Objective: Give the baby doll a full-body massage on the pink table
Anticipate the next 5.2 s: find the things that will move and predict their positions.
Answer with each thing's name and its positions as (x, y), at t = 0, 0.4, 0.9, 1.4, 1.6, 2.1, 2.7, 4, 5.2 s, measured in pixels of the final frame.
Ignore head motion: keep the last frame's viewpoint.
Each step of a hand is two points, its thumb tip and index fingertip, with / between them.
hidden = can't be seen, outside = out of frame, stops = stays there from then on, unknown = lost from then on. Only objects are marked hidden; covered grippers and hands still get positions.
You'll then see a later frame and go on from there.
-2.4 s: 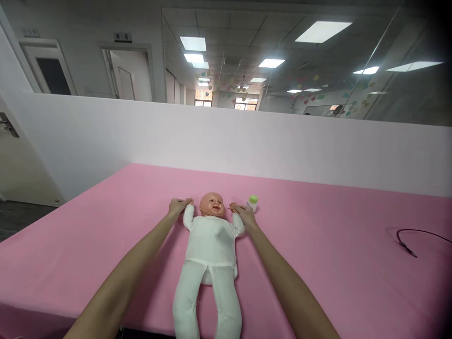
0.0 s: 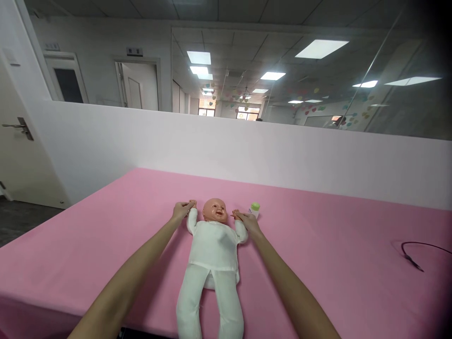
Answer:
left hand: (197, 203)/(193, 209) (193, 214)/(193, 213) (192, 244)/(194, 241) (190, 208)/(189, 212) (181, 207)/(181, 210) (163, 222)/(159, 229) (245, 199)/(253, 208) (200, 214)/(225, 210) (226, 268)/(214, 239)
right hand: (234, 212)/(234, 216) (240, 225)/(237, 223) (244, 253)/(240, 248) (236, 216)/(236, 220) (245, 217)/(245, 220) unknown

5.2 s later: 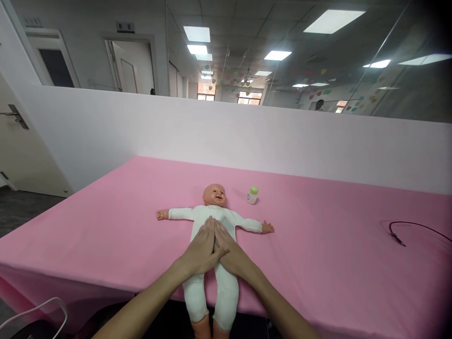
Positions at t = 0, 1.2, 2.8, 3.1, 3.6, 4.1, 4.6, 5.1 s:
left hand: (226, 244)/(215, 220) (222, 224)/(218, 209) (167, 219)/(157, 220) (170, 209)/(166, 209) (166, 225)/(162, 218) unknown
right hand: (210, 242)/(209, 221) (216, 225)/(218, 209) (258, 223)/(262, 225) (258, 219)/(263, 217) (256, 217)/(260, 221) (257, 212)/(261, 219) (265, 209)/(267, 211) (228, 207)/(231, 216)

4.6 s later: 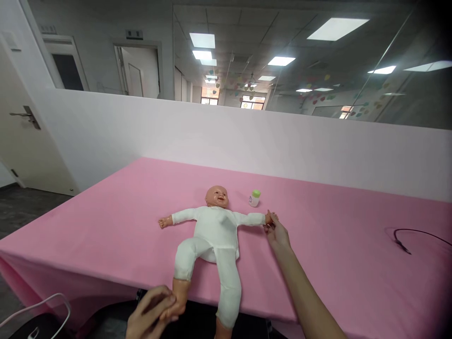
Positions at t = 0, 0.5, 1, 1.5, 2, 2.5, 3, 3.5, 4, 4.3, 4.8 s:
left hand: (172, 305)/(175, 294) (203, 237)/(205, 233) (159, 321)/(162, 307) (204, 239)/(204, 232) (167, 326)/(170, 310) (205, 235)/(205, 225) (160, 332)/(166, 315) (206, 236)/(204, 226) (163, 330)/(167, 312) (184, 280)/(185, 270) (193, 271)/(194, 258)
right hand: (267, 212)/(269, 214) (231, 209)/(234, 218) (262, 212)/(266, 214) (229, 209)/(232, 220) (259, 211)/(263, 215) (226, 210)/(231, 223) (259, 211)/(263, 217) (227, 212)/(227, 222) (258, 210)/(262, 216) (250, 200)/(249, 203) (252, 201)/(251, 205)

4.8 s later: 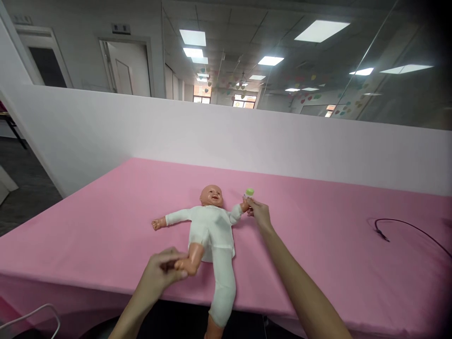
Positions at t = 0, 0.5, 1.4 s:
left hand: (189, 274)/(190, 261) (183, 273)/(183, 260) (174, 315)/(175, 299)

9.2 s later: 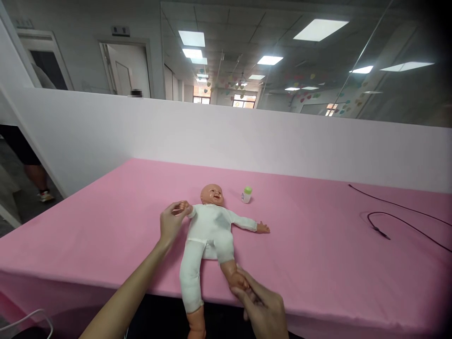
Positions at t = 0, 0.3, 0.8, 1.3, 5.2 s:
left hand: (189, 209)/(187, 207) (201, 219)/(205, 215) (165, 204)/(161, 201) (170, 204)/(163, 198) (200, 210)/(204, 208)
right hand: (232, 284)/(233, 267) (217, 243)/(218, 234) unknown

